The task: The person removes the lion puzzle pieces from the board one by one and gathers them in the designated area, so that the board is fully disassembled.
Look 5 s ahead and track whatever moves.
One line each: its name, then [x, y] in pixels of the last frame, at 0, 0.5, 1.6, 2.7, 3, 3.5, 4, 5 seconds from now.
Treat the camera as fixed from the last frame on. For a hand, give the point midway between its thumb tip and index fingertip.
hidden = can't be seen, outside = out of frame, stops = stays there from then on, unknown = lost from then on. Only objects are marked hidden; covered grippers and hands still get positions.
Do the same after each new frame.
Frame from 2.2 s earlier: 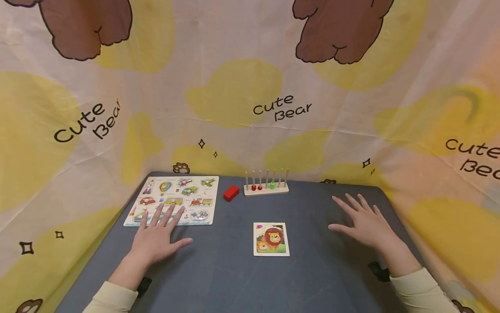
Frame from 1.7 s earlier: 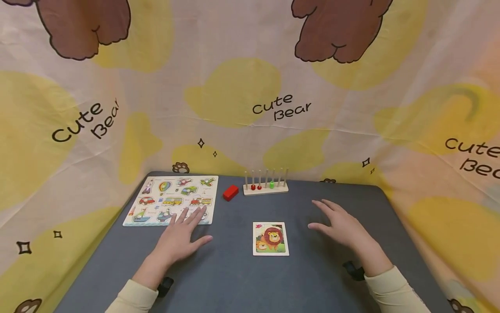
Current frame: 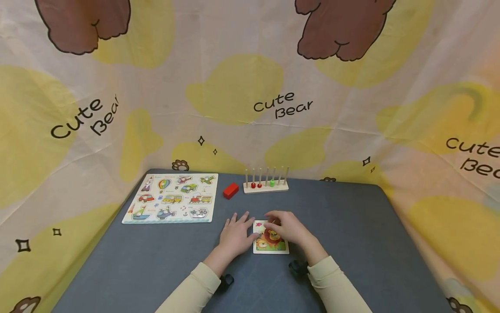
white jigsaw piece with pink mark: [259, 225] [259, 224] [259, 224] [261, 223] [270, 217] [281, 213] [296, 208] [306, 207]
left hand: [254, 228] [256, 229] [256, 230] [256, 230] [256, 231] [256, 238] stops
right hand: [261, 222] [257, 226] [257, 227] [258, 223] [266, 215] [278, 210] [293, 204] [303, 205]

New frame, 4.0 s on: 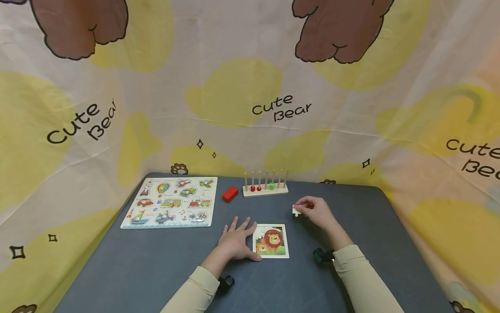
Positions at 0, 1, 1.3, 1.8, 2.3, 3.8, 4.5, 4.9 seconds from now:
white jigsaw piece with pink mark: [296, 211] [306, 210] stops
right hand: [293, 207] [303, 208] [303, 209] [302, 204] [294, 205] [265, 222] [261, 234] [261, 234]

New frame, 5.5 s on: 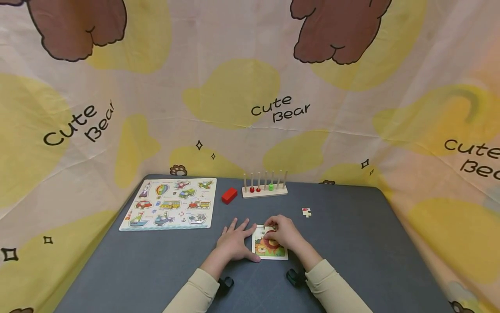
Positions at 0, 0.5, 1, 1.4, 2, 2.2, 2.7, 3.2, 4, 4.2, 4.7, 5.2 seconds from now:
white jigsaw piece with lion mane: [269, 229] [269, 228] [274, 222] [280, 218] [295, 215] [300, 214] [311, 212] [317, 211] stops
right hand: [261, 233] [264, 225] [271, 219] [279, 214] [294, 211] [299, 210] [310, 208] [317, 208] [318, 210] [320, 209] [314, 204] [300, 213]

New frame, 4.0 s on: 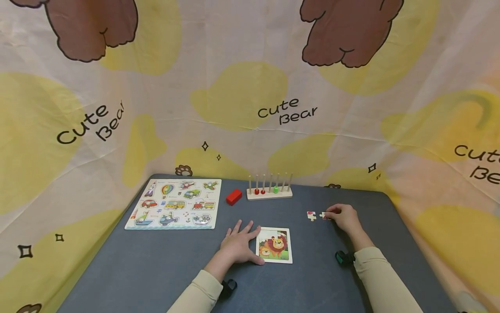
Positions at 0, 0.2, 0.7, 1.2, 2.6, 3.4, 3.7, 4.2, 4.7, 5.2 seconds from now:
right hand: [324, 214] [326, 212] [319, 207] [305, 216] [278, 234] [276, 239] [276, 240] [276, 240] [280, 236] [280, 231]

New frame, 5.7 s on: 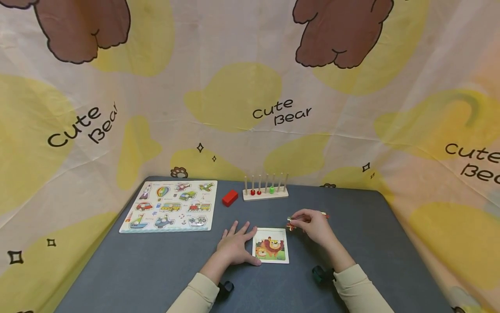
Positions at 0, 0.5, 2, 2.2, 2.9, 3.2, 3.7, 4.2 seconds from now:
green and brown corner jigsaw piece: [291, 224] [301, 219] [329, 214] [331, 214] [335, 216] stops
right hand: [289, 222] [299, 216] [326, 210] [329, 211] [333, 213] [334, 213] [332, 210] [325, 210]

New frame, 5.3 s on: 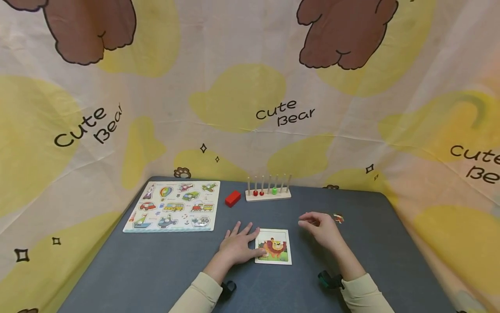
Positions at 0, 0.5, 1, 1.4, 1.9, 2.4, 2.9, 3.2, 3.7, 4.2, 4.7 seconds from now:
green and orange edge jigsaw piece: [262, 246] [262, 246] [262, 246] [262, 246] [263, 244] [265, 242] [273, 234] [280, 228] [290, 226] [299, 224] [308, 226]
right hand: [297, 222] [276, 227] [260, 239] [259, 244] [260, 244] [261, 240] [272, 231] [279, 225] [289, 223] [299, 222] [307, 223]

